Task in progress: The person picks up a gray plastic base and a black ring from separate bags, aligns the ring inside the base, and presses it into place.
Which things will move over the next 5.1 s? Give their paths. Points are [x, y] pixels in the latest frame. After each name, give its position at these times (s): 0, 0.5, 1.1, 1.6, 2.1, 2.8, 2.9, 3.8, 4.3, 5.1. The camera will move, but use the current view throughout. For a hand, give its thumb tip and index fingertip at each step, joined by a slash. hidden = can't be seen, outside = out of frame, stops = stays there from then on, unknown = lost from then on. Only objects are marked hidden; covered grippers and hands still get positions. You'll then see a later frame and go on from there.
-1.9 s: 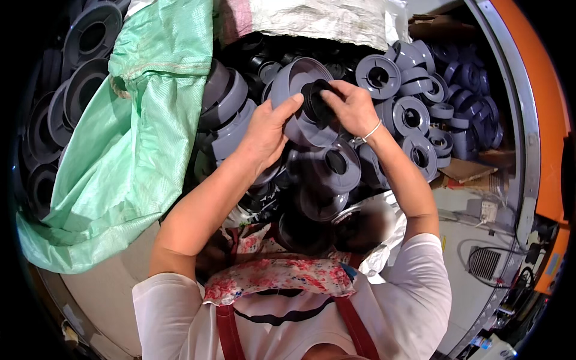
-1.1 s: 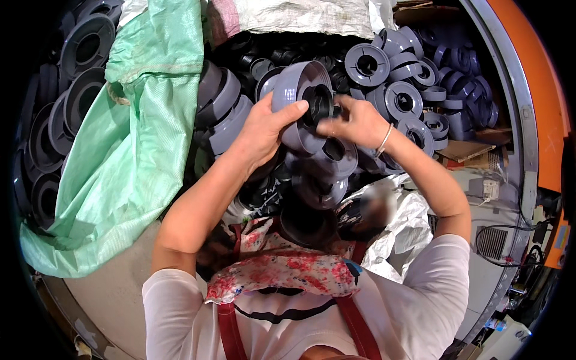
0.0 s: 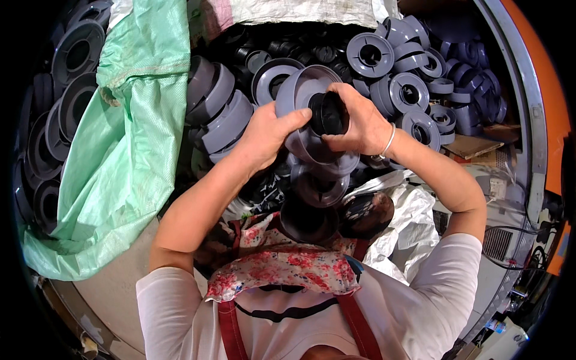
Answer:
gray plastic base: [313, 113] [316, 114] [300, 89] [307, 129] stops
black plastic ring: [328, 113] [329, 114] [320, 93] [309, 111] hidden hidden hidden hidden hidden hidden
gray plastic base: [370, 55] [370, 55] [370, 55] [357, 56] [262, 70] [302, 98] [306, 108] [303, 100] [313, 98] [276, 101]
left hand: [307, 109]/[310, 106] [305, 107]/[315, 103] [318, 130]/[303, 94] [291, 106]/[289, 98] [263, 77]/[264, 74] [288, 88]/[301, 83] [292, 95]/[305, 88] [308, 110]/[308, 92] [311, 119]/[309, 98] [298, 130]/[293, 94]
right hand: [329, 139]/[329, 88] [334, 138]/[327, 91] [326, 98]/[341, 109] [356, 61]/[357, 59] [312, 37]/[322, 33] [331, 120]/[308, 76] [341, 128]/[309, 89] [326, 97]/[338, 115] [310, 128]/[333, 94] [400, 147]/[421, 132]

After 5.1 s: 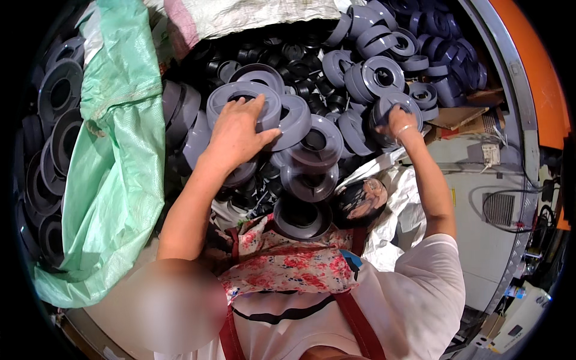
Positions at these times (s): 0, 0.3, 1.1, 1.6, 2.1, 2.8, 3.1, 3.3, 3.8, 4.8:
gray plastic base: [397, 114] [329, 76] [233, 74] [264, 109] [251, 106] [252, 152] [281, 221] [272, 209] [167, 126] [222, 191]
black plastic ring: hidden hidden [276, 60] [293, 98] [292, 91] hidden hidden hidden [200, 111] hidden
stack of gray plastic bases: [189, 126] [189, 126] [189, 126] [189, 126] [189, 126] [189, 126] [189, 126] [189, 126] [189, 126] [263, 197]
left hand: [270, 130]/[259, 96] [266, 88]/[255, 68] [241, 73]/[246, 68] [263, 98]/[273, 88] [272, 109]/[274, 91] [285, 168]/[283, 110] [268, 240]/[297, 201] [263, 230]/[286, 183] [199, 129]/[161, 99] [234, 186]/[214, 118]
right hand: [380, 128]/[399, 110] [378, 44]/[350, 61] [292, 73]/[297, 69] [314, 115]/[278, 84] [294, 83]/[315, 102] [311, 39]/[319, 58] [171, 104]/[186, 86] [163, 101]/[173, 96] [213, 93]/[224, 84] [286, 178]/[285, 177]

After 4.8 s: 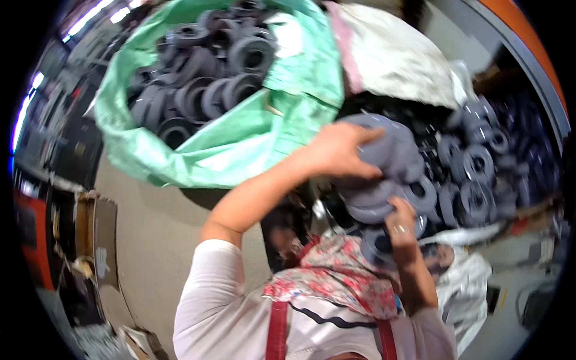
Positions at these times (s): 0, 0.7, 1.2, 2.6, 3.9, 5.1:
gray plastic base: [373, 133] [373, 133] [391, 141] hidden hidden hidden
gray plastic base: [400, 210] [400, 210] [400, 210] [398, 180] [396, 233] hidden
gray plastic base: [382, 126] [382, 126] [382, 126] [382, 126] [387, 237] hidden
left hand: [366, 163]/[369, 122] [298, 132]/[300, 108] [387, 142]/[384, 156] [369, 152]/[361, 142] [378, 211]/[389, 224] [299, 200]/[292, 199]
right hand: [384, 204]/[384, 202] [389, 83]/[396, 92] [429, 196]/[413, 200] [402, 177]/[413, 147] [408, 230]/[402, 221] [393, 231]/[394, 232]

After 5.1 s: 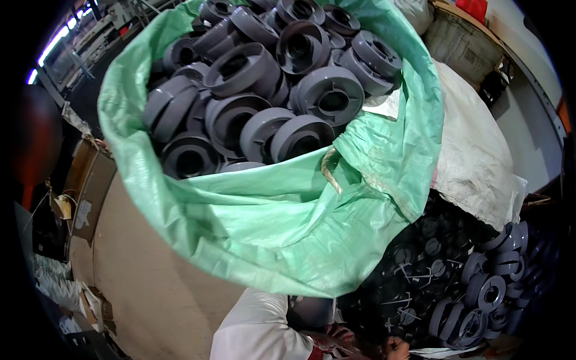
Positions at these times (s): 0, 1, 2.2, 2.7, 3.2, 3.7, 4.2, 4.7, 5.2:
gray plastic base: hidden hidden [469, 316] [418, 288] [423, 243] [435, 280] [435, 285] [415, 240] [415, 240]
black plastic ring: hidden hidden hidden hidden hidden [438, 281] [439, 288] [415, 240] [415, 240]
gray plastic base: hidden hidden [471, 326] [445, 311] [418, 332] [418, 332] [418, 332] [398, 324] [440, 280]
left hand: [309, 269]/[302, 262] [252, 340]/[238, 326] [414, 315]/[418, 303] [437, 295]/[429, 287] [439, 263]/[431, 246] [443, 280]/[441, 278] [445, 293]/[444, 285] [432, 297]/[432, 271] [439, 301]/[439, 273]
right hand: [387, 342]/[386, 341] [375, 333]/[376, 331] [455, 333]/[467, 323] [426, 321]/[432, 308] [435, 273]/[436, 269] [433, 298]/[456, 272] [431, 309]/[433, 311] [421, 316]/[420, 313] [437, 272]/[449, 269]

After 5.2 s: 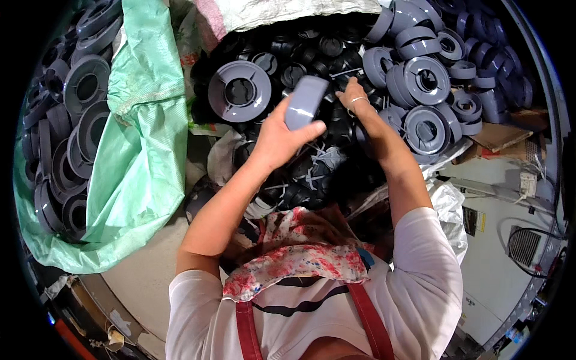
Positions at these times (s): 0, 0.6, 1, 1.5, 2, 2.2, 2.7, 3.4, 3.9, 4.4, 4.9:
gray plastic base: [306, 103] [319, 116] [329, 135] [318, 118] [296, 172] stops
black plastic ring: hidden [328, 118] [340, 144] [329, 125] [309, 139] [302, 144] [286, 155] hidden hidden hidden hidden
gray plastic base: hidden [395, 127] [395, 127] [395, 127] [377, 132] [358, 115] [279, 76] [327, 126] [307, 116] [288, 154] [288, 154]
black plastic ring: hidden hidden hidden hidden hidden hidden hidden [336, 125] [317, 132] [300, 139] [283, 146]
gray plastic base: hidden hidden hidden hidden hidden hidden hidden hidden [373, 138] [330, 109] [293, 82]
left hand: [321, 128]/[302, 98] [303, 109]/[314, 112] [312, 121]/[321, 125] [317, 133]/[318, 115] [319, 156]/[301, 123] [320, 128]/[319, 126] [305, 105]/[281, 81] [309, 115]/[317, 116] [314, 154]/[293, 110] [314, 110]/[322, 113] [309, 99]/[296, 90]
right hand: [338, 94]/[352, 81] [324, 138]/[330, 91] [355, 160]/[326, 126] [346, 118]/[336, 133] [370, 137]/[388, 115] [343, 142]/[349, 124] [334, 101]/[330, 100] [333, 146]/[332, 101] [327, 126]/[323, 150] [331, 140]/[333, 129] [352, 102]/[351, 101]

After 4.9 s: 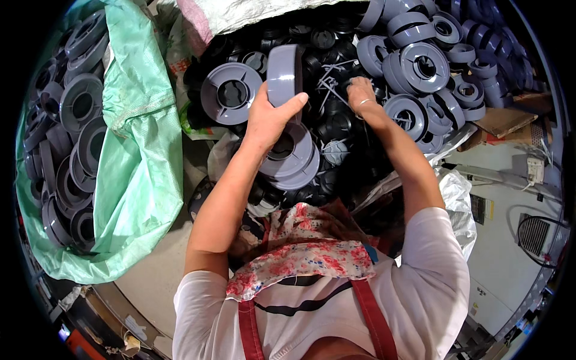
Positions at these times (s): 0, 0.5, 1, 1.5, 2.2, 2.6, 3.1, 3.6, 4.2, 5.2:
gray plastic base: [284, 79] [319, 102] [313, 101] [213, 82] stops
black plastic ring: hidden [329, 101] [324, 99] [210, 80] stops
gray plastic base: [373, 55] [373, 55] [373, 55] [377, 51] [289, 87] [287, 85] [318, 108] [316, 110] [283, 116] [286, 124]
black plastic ring: hidden hidden hidden hidden [319, 56] [327, 68] [331, 105] [329, 107] [282, 118] hidden
gray plastic base: [413, 32] [413, 32] [413, 32] [413, 32] [413, 32] [413, 32] [413, 32] [413, 32] [411, 40] [244, 75]
left hand: [302, 95]/[290, 86] [306, 105]/[312, 96] [310, 115]/[312, 97] [276, 100]/[248, 69] [272, 96]/[272, 89] [286, 89]/[289, 82] [303, 102]/[312, 97] [305, 110]/[314, 98] [291, 118]/[277, 98] [272, 81]/[267, 77]
right hand: [352, 94]/[350, 92] [332, 123]/[330, 76] [328, 122]/[353, 130] [359, 56]/[379, 49] [311, 61]/[326, 47] [329, 58]/[333, 59] [344, 125]/[315, 92] [339, 128]/[314, 94] [393, 40]/[391, 29] [322, 53]/[323, 23]

